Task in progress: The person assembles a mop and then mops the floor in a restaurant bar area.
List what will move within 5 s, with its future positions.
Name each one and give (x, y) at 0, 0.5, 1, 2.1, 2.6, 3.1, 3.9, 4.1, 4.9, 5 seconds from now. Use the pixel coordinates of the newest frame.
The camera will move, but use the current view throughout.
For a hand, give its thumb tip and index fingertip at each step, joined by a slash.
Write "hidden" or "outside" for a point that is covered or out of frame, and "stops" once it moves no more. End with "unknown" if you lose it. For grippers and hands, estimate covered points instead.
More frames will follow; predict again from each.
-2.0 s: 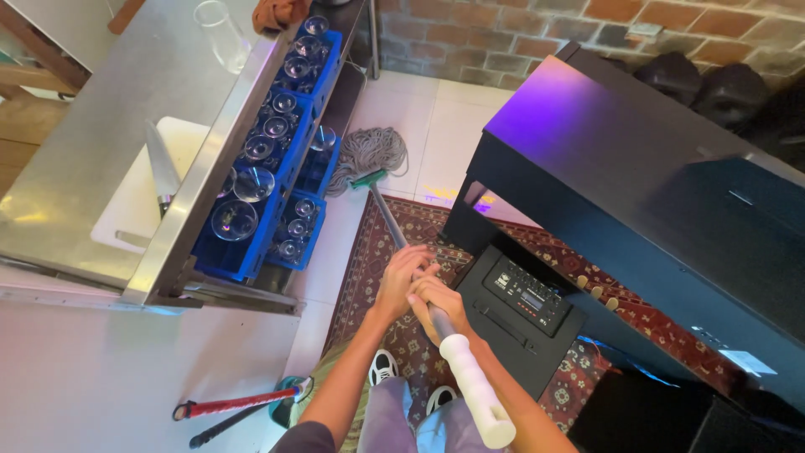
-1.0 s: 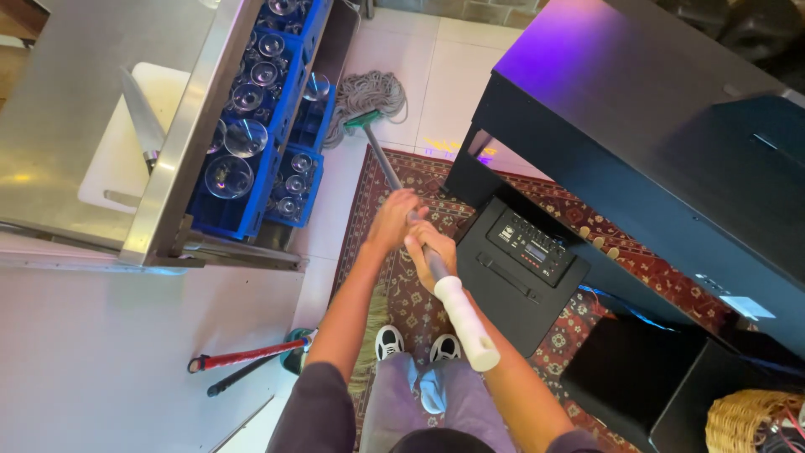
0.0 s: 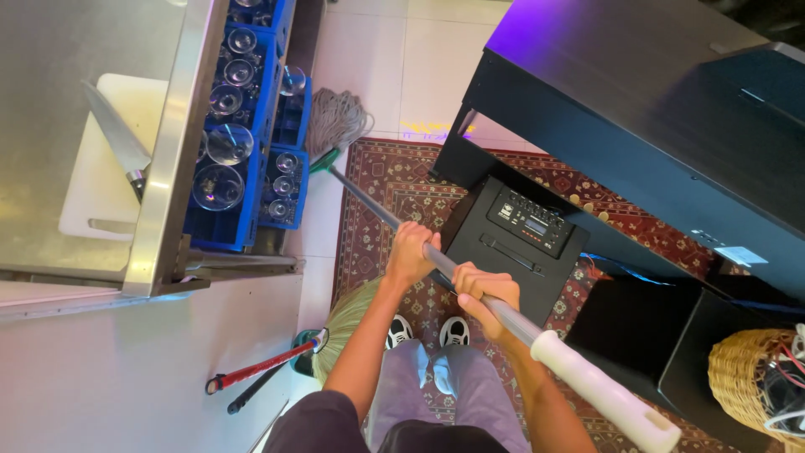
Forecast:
string mop with grey handle and green clamp: (395, 224) (403, 261) (377, 270) (357, 210) (372, 239) (383, 277) (389, 241) (383, 209) (432, 199) (436, 200)
left hand: (439, 235)/(427, 248) (453, 267)/(441, 282) (415, 269)/(412, 286) (391, 219)/(381, 229) (421, 241)/(408, 254) (447, 282)/(421, 291) (430, 236)/(423, 253) (427, 212)/(417, 227) (474, 225)/(457, 232) (474, 229)/(460, 234)
right hand: (459, 295)/(482, 307) (486, 353)/(514, 355) (451, 392)/(481, 393) (410, 281)/(426, 294) (471, 306)/(482, 318) (498, 390)/(523, 393) (468, 337)/(489, 348) (451, 296)/(467, 307) (476, 307)/(488, 321) (479, 310)/(489, 325)

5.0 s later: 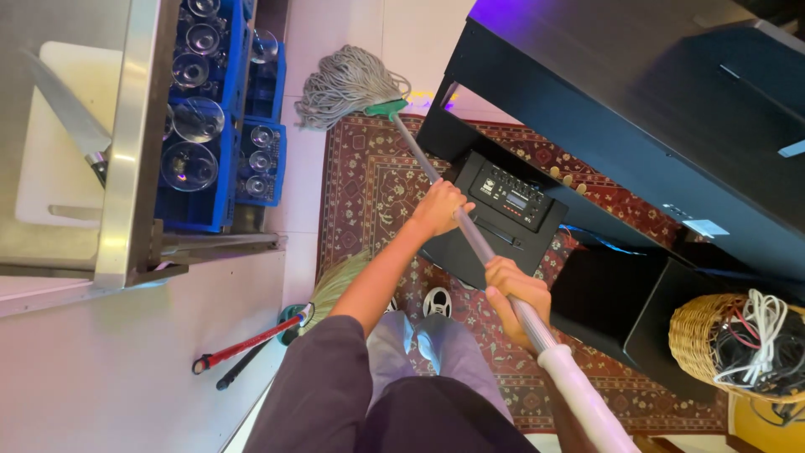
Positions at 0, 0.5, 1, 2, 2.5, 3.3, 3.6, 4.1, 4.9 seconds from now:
string mop with grey handle and green clamp: (435, 179) (423, 168) (364, 150) (403, 251) (398, 242) (398, 202) (401, 190) (381, 178) (379, 177)
left hand: (472, 206)/(457, 211) (451, 200)/(448, 192) (393, 178)/(397, 168) (441, 262)/(425, 261) (438, 245)/(421, 252) (444, 210)/(425, 216) (441, 206)/(426, 209) (407, 206)/(409, 188) (404, 199)/(410, 187)
right hand: (485, 288)/(496, 303) (460, 248)/(473, 264) (384, 204)/(392, 223) (430, 325)/(444, 337) (424, 314)/(431, 324) (445, 263)/(451, 277) (441, 255)/(441, 272) (408, 259)/(420, 274) (444, 285)/(450, 298)

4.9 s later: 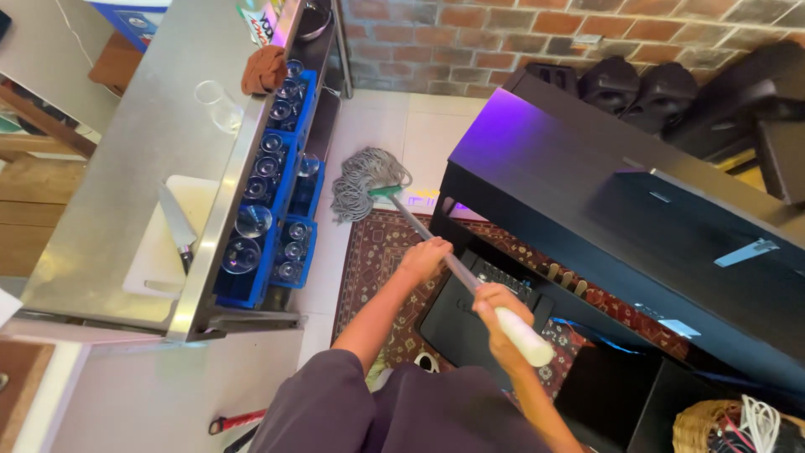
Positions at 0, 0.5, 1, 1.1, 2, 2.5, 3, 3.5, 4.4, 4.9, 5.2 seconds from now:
string mop with grey handle and green clamp: (429, 238) (423, 232) (400, 237) (401, 238) (398, 234) (403, 231) (408, 316) (388, 427) outside outside outside
left hand: (441, 262)/(446, 253) (428, 255)/(437, 247) (434, 257)/(435, 247) (439, 258)/(439, 248) (425, 212)/(421, 213) (444, 194)/(435, 194) (421, 251)/(415, 261) (401, 340)/(396, 356) outside outside outside
right hand: (478, 304)/(482, 313) (467, 291)/(474, 298) (501, 273)/(500, 281) (506, 273)/(505, 281) (423, 220)/(429, 213) (418, 155)/(433, 188) (482, 169)/(505, 222) (335, 437)/(394, 423) unknown

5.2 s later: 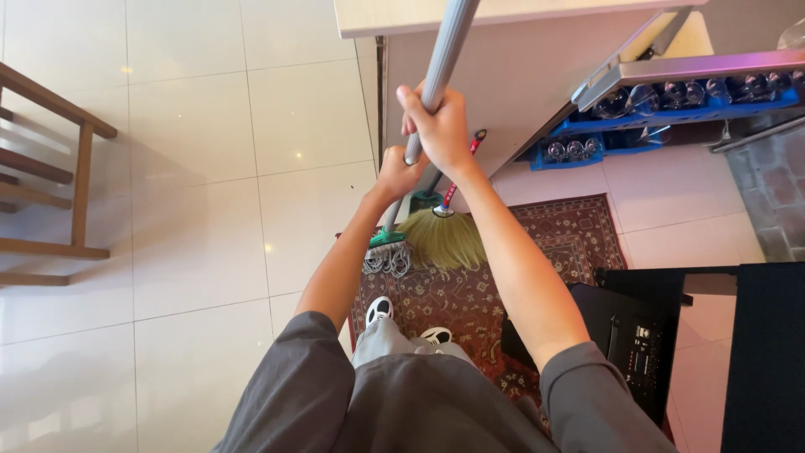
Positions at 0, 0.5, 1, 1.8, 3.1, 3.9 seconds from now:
string mop with grey handle and green clamp: (409, 164) (391, 144) (390, 131) (388, 111) (404, 115) (415, 106)
left hand: (428, 155)/(412, 172) (404, 150)/(405, 140) (400, 143)/(402, 144) (398, 129)/(395, 97) (411, 151)/(407, 138) (419, 147)/(404, 120)
right hand: (403, 88)/(416, 112) (376, 131)/(382, 135) (378, 126)/(386, 119) (384, 114)/(397, 99) (395, 104)/(407, 106) (397, 103)/(419, 86)

